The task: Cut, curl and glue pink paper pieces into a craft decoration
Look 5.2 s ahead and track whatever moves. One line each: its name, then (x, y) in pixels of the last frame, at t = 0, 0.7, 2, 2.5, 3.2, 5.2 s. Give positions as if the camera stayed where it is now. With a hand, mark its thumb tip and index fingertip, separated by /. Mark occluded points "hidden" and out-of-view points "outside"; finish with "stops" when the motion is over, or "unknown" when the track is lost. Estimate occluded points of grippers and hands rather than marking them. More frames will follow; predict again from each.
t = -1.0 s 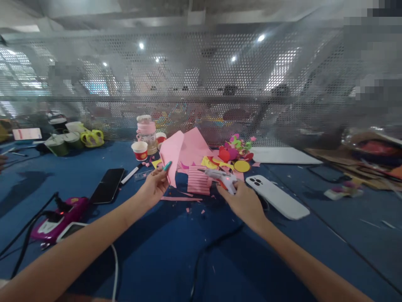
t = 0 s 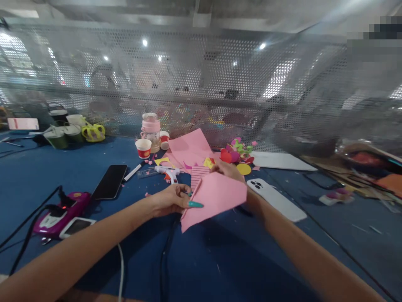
pink paper piece with rolled edge: (212, 196) (213, 209) (211, 213) (210, 211) stops
left hand: (197, 206)/(190, 194) (194, 200)/(192, 188) (192, 205)/(192, 189) (193, 204)/(191, 189) (188, 201)/(190, 188) (190, 204)/(189, 187)
right hand: (209, 161)/(205, 166) (202, 186)/(208, 196) (199, 189)/(202, 197) (199, 184)/(206, 193) unknown

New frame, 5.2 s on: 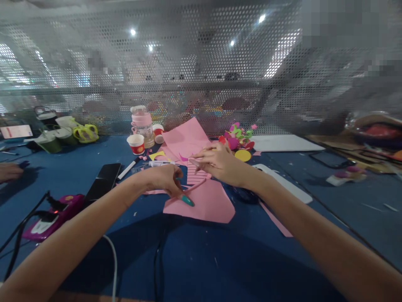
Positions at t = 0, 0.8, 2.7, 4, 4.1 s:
pink paper piece with rolled edge: (202, 203) (203, 202) (194, 160) (192, 182) (171, 165)
left hand: (182, 200)/(181, 182) (182, 197)/(180, 180) (184, 152)/(184, 150) unknown
right hand: (194, 167)/(191, 172) (207, 144)/(209, 158) (201, 147)/(196, 158) (189, 165)/(181, 178) (194, 162)/(188, 172)

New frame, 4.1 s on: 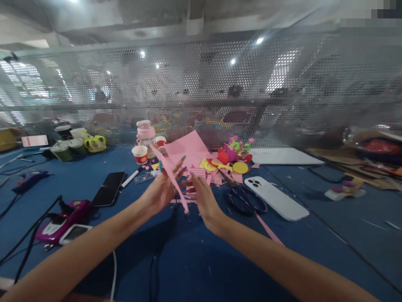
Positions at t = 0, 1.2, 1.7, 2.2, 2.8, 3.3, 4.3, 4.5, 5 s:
white hot glue gun: (157, 174) (175, 173) (196, 162) (195, 167) (195, 165) (192, 166) (203, 158) (205, 162) (176, 171)
pink paper piece with rolled edge: (171, 175) (147, 205) (154, 198) (160, 205) (161, 205) (159, 204) (153, 199) (146, 197) (139, 198)
left hand: (173, 164)/(182, 162) (167, 192)/(156, 194) (167, 188)/(162, 189) (168, 189)/(167, 190) (167, 190)/(168, 188) (167, 188)/(165, 189) (166, 186)/(161, 190) (165, 188)/(158, 191) (159, 185)/(154, 195)
right hand: (192, 173)/(186, 182) (173, 178)/(178, 181) (197, 176)/(206, 173) (195, 177)/(207, 175) (197, 176)/(206, 171) (200, 176)/(200, 172) (203, 167)/(210, 165) (204, 169)/(211, 168) (161, 178)/(164, 176)

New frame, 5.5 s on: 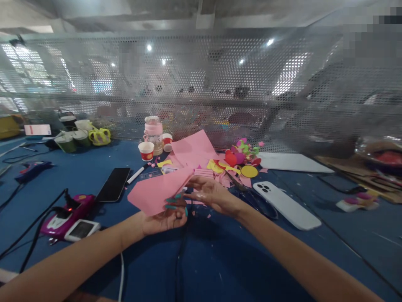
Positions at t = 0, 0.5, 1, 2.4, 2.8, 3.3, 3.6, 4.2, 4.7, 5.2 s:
pink paper piece with rolled edge: (158, 190) (172, 186) (182, 174) (177, 182) stops
left hand: (179, 196)/(170, 196) (184, 196)/(190, 196) (186, 198)/(186, 185) (185, 194)/(182, 187) (183, 193)/(182, 187) (182, 193)/(180, 186) (182, 192)/(180, 186) (185, 195)/(182, 190) (183, 193)/(181, 192) (184, 197)/(182, 195)
right hand: (198, 196)/(183, 180) (191, 188)/(192, 185) (195, 180)/(207, 186) (192, 188)/(191, 184) (194, 186)/(199, 182) (195, 183)/(198, 177) (197, 183)/(201, 180) (197, 182)/(202, 181) (199, 182)/(202, 177) (198, 180)/(202, 178)

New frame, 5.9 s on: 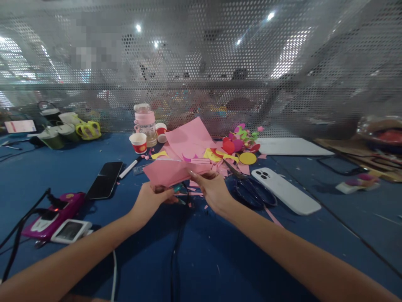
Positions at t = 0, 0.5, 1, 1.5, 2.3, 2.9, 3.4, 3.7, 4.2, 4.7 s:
pink paper piece with rolled edge: (171, 172) (180, 161) (173, 159) (167, 162) (165, 161) (161, 163) (173, 171) (168, 165) (167, 158) (158, 118)
blue-handled scissors: (246, 185) (246, 185) (246, 185) (246, 185) (246, 185) (242, 178) (239, 174) (237, 171) (233, 182) (229, 195)
left hand: (179, 190)/(177, 189) (175, 182)/(175, 190) (177, 188)/(174, 178) (166, 177)/(167, 177) (163, 173)/(161, 175) (163, 175)/(161, 177) (171, 179)/(164, 169) (164, 175)/(138, 150) (160, 169)/(156, 154) (164, 135)/(152, 127)
right hand: (190, 172)/(193, 175) (197, 167)/(200, 170) (189, 172)/(192, 175) (179, 181)/(177, 179) (178, 182)/(181, 186) (216, 181)/(220, 174) unknown

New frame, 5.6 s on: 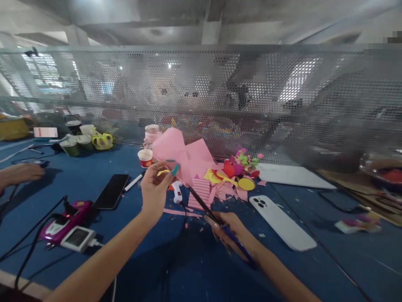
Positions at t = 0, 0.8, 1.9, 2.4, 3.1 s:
pink paper piece with rolled edge: (171, 150) (177, 152) (180, 153) (180, 154) (182, 157)
left hand: (175, 171)/(166, 164) (179, 175)/(171, 165) (182, 176)/(173, 167) (182, 177)/(175, 168) (184, 178)/(177, 170)

